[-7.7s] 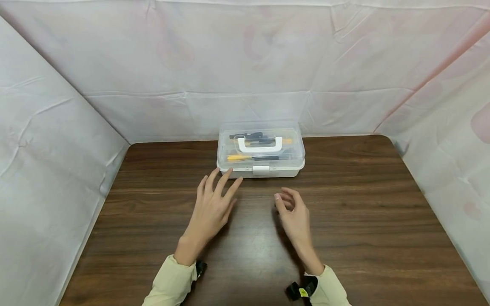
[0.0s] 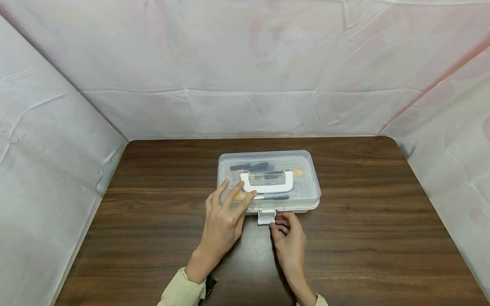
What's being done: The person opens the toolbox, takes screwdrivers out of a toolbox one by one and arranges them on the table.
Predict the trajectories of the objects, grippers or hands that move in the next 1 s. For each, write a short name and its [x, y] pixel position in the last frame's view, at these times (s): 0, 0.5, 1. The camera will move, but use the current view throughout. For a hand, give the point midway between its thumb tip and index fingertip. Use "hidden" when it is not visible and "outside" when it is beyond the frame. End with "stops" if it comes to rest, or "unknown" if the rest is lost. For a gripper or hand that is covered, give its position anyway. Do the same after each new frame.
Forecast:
left hand: [248, 202] [248, 202] [228, 194]
right hand: [272, 221] [292, 223] [320, 202]

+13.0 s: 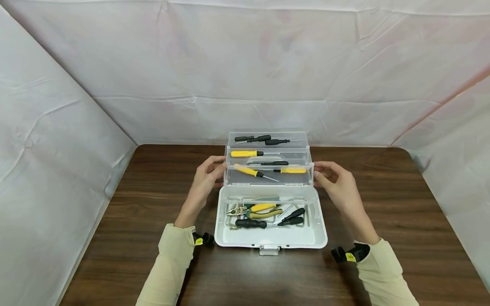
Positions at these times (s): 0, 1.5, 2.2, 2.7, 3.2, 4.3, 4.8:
large black-handled screwdriver: [256, 224] [256, 224] [256, 224] [256, 224] [247, 223] [244, 224] [243, 225]
right hand: [313, 169] [301, 189] [272, 208] [250, 222] [245, 227] stops

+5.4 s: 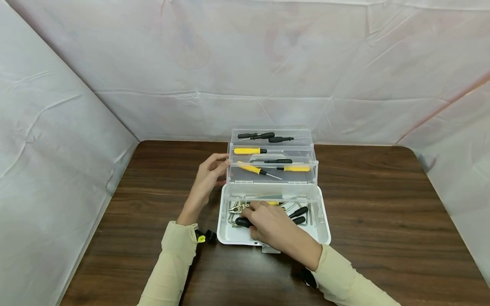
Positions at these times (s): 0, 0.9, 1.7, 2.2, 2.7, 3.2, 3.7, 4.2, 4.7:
large black-handled screwdriver: [246, 223] [277, 213] [339, 193] [351, 202] [354, 208] [353, 210] [352, 210] [349, 209] [347, 207]
right hand: [249, 224] [281, 217] [335, 195] [348, 203] [352, 210] [352, 213] [352, 213] [350, 209] [341, 204]

